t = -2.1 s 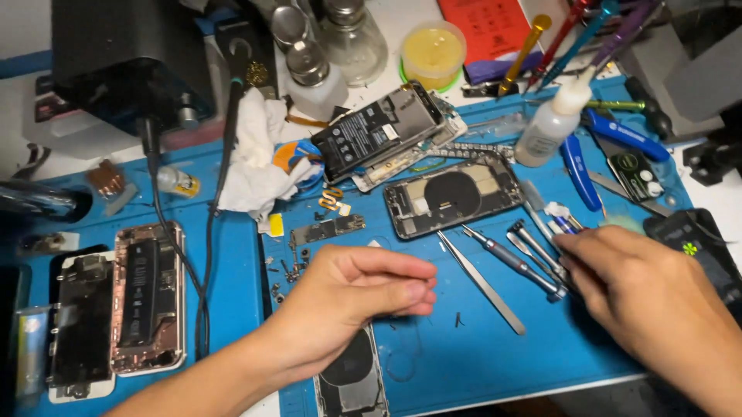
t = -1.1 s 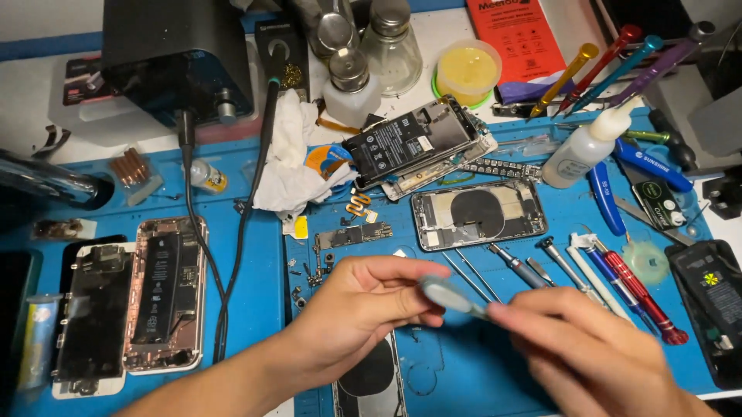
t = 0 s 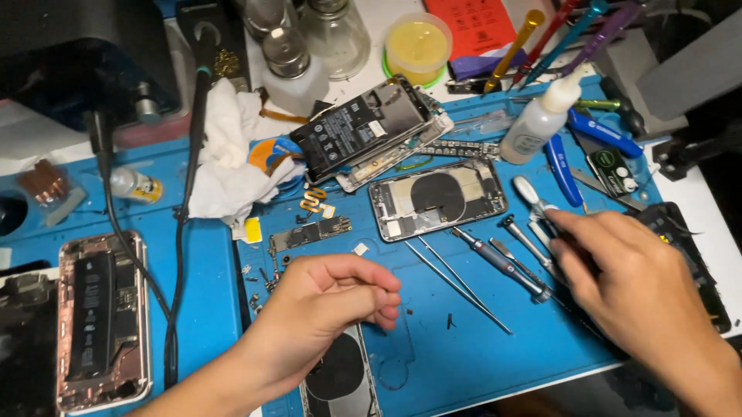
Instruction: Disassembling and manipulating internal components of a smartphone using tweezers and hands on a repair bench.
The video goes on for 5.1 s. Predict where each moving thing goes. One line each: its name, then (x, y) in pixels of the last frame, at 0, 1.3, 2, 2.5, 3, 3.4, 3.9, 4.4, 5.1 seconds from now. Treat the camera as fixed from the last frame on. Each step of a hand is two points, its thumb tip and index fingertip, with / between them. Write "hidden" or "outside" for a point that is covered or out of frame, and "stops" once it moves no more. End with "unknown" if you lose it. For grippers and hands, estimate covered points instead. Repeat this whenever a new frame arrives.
pale green toothbrush: (560, 237) (570, 253) stops
white-handled precision knife: (545, 241) (545, 241) (584, 258) (591, 279) (569, 351) (522, 355) (520, 353) (518, 354) (513, 351)
left hand: (388, 296)/(398, 287) (375, 286)/(385, 271) (381, 295)/(386, 277) (398, 302)/(407, 280) (403, 325)/(420, 301) (402, 325)/(419, 300) (403, 321)/(416, 300) (404, 327)/(418, 292) (404, 326)/(411, 295)
right hand: (559, 250)/(552, 215) (599, 274)/(595, 261) (599, 325)/(580, 284) (596, 314)/(588, 271) (517, 332)/(532, 321) (493, 332)/(503, 325) (487, 331)/(499, 321) stops

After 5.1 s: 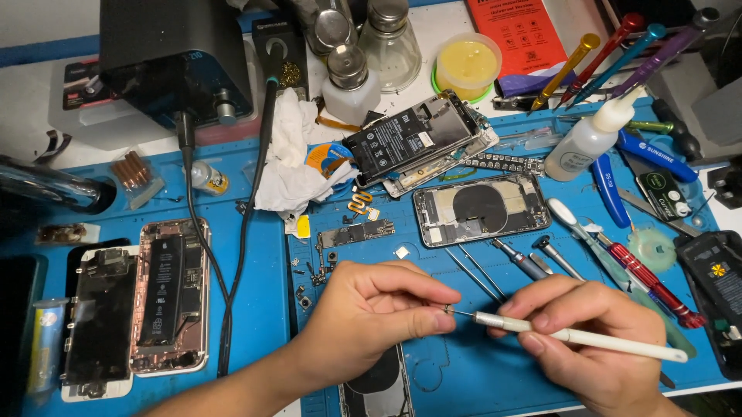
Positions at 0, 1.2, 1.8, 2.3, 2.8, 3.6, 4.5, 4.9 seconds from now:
white-handled precision knife: (575, 336) (570, 360) (575, 348) (572, 352) (582, 351) (547, 379) (545, 374) (550, 372)
left hand: (448, 324)/(455, 295) (447, 321)/(453, 294) (448, 324)/(455, 296) (450, 330)/(456, 301) (450, 336)/(459, 308) (449, 329)/(457, 300) (449, 323)/(457, 292) (451, 323)/(453, 278)
right hand: (525, 337)/(538, 327) (513, 347)/(534, 344) (527, 341)/(542, 334) (518, 349)/(532, 340) (527, 348)/(542, 343) (506, 361)/(519, 377) (504, 349)/(525, 369) (508, 351)/(529, 366)

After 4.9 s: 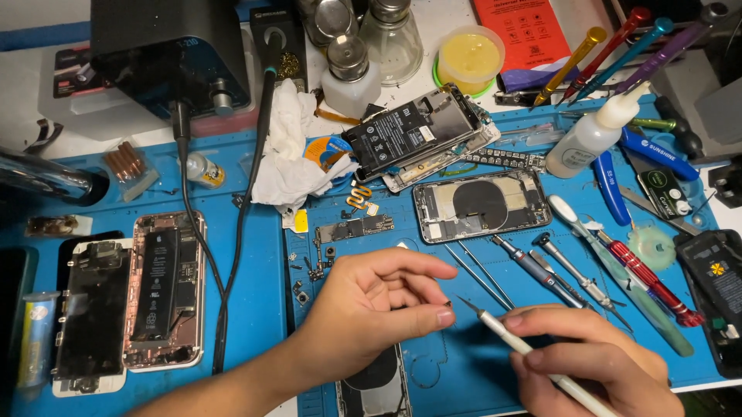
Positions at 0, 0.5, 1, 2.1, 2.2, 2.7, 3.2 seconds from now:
white-handled precision knife: (551, 371) (544, 376) (555, 374) (583, 347) (583, 344) (585, 349) (588, 353)
tiny dark phone component: (448, 303) (448, 304) (448, 304) (456, 319) stops
left hand: (450, 321)/(453, 274) (449, 320)/(452, 276) (450, 319)/(454, 283) (454, 331)/(461, 308) stops
right hand: (508, 349)/(529, 365) (505, 352)/(523, 371) (515, 354)/(534, 371) (534, 347)/(548, 339) (534, 346)/(548, 340) (537, 350)/(549, 342) (539, 353)/(553, 345)

